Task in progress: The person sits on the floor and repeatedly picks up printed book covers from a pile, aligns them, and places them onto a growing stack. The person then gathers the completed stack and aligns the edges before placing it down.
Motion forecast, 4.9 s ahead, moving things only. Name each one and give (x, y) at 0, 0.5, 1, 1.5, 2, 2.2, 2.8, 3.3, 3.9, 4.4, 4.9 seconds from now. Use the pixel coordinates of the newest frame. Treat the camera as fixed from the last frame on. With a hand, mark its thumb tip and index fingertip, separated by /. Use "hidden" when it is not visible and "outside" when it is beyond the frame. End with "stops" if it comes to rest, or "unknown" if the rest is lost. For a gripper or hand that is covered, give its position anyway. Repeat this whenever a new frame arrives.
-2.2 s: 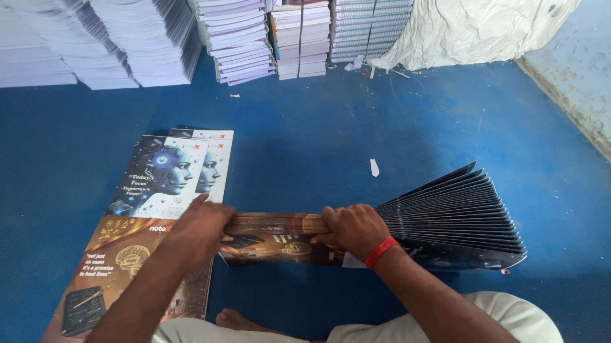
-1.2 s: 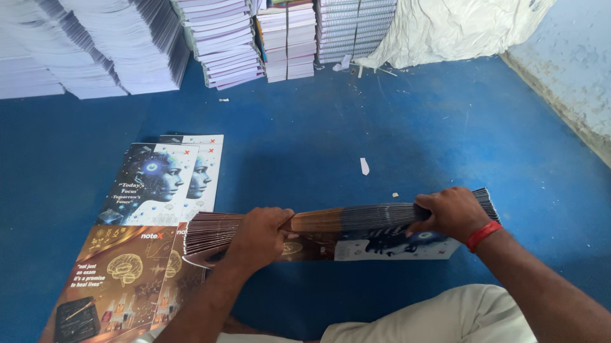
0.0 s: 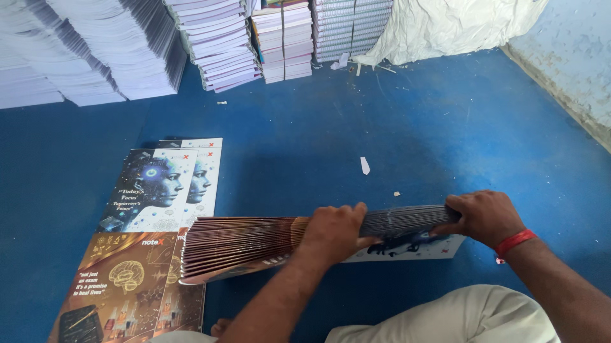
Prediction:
thick stack of folded book covers: (329, 236) (339, 235) (383, 175) (366, 187) (369, 89) (363, 140) (367, 201) (424, 183) (435, 193) (439, 188) (428, 181)
thin bunch of printed book covers: (136, 232) (136, 232) (136, 232) (136, 232) (136, 232) (136, 232) (136, 232) (136, 232) (136, 232) (136, 232) (181, 218)
small white paper scrap: (365, 166) (365, 166) (365, 166) (365, 166) (365, 166) (365, 166) (365, 166) (365, 166) (324, 217) hidden hidden
left hand: (376, 242)/(353, 221) (333, 235)/(336, 230) (366, 166)/(362, 163) (343, 180)/(344, 178) (331, 84)/(332, 91) (330, 137)/(327, 141) (343, 228)/(339, 247) (386, 219)/(376, 222) (334, 228)/(331, 224) (241, 226)/(227, 215) (231, 224)/(201, 223)
right hand: (434, 234)/(455, 216) (452, 215)/(463, 180) (421, 173)/(470, 157) (393, 192)/(393, 199) (400, 97)/(403, 104) (388, 150)/(392, 158) (389, 202)/(396, 212) (446, 191)/(462, 202) (451, 198)/(481, 211) (437, 198)/(453, 187) (377, 195)/(386, 177)

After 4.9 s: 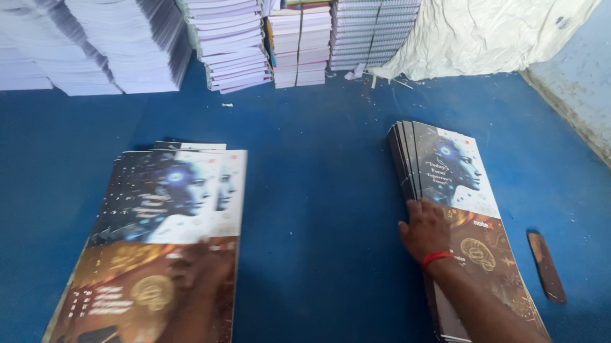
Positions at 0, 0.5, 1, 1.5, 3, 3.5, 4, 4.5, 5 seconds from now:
thin bunch of printed book covers: (181, 240) (241, 232) (258, 230) (293, 244) (306, 232) (306, 234) (301, 237) (278, 225) (280, 220)
left hand: (233, 244)/(198, 240) (294, 248)/(271, 229) (242, 264)/(198, 242) (272, 276)/(232, 273) (282, 333)/(282, 288) (288, 339)/(283, 265) (305, 276)/(283, 247) (299, 302)/(275, 276) (303, 311)/(278, 287)
right hand: (400, 223)/(410, 204) (300, 298)/(310, 263) (311, 287)/(320, 257) (323, 299)/(339, 280) (328, 309)/(330, 254) (331, 310)/(330, 259) (336, 319)/(332, 267) (277, 273)/(275, 247) (259, 199)/(272, 178)

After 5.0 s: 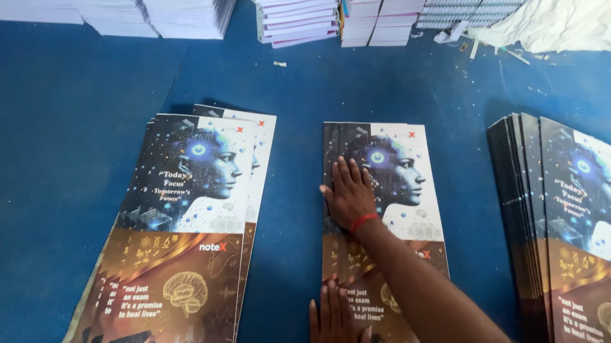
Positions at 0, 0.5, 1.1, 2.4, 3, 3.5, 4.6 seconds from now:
thin bunch of printed book covers: (384, 239) (387, 241) (384, 236) (395, 228) (409, 234) (411, 233) (405, 223)
left hand: (366, 321)/(339, 290) (349, 296)/(343, 295) (368, 317)/(339, 284) (340, 298)/(337, 304) outside/(352, 292) outside/(352, 288) (360, 335)/(352, 281)
right hand: (322, 186)/(338, 161) (326, 145)/(340, 129) (320, 249)/(330, 216) (377, 306)/(374, 285) (364, 312)/(350, 278) (349, 262)/(345, 226) (342, 179)/(339, 157)

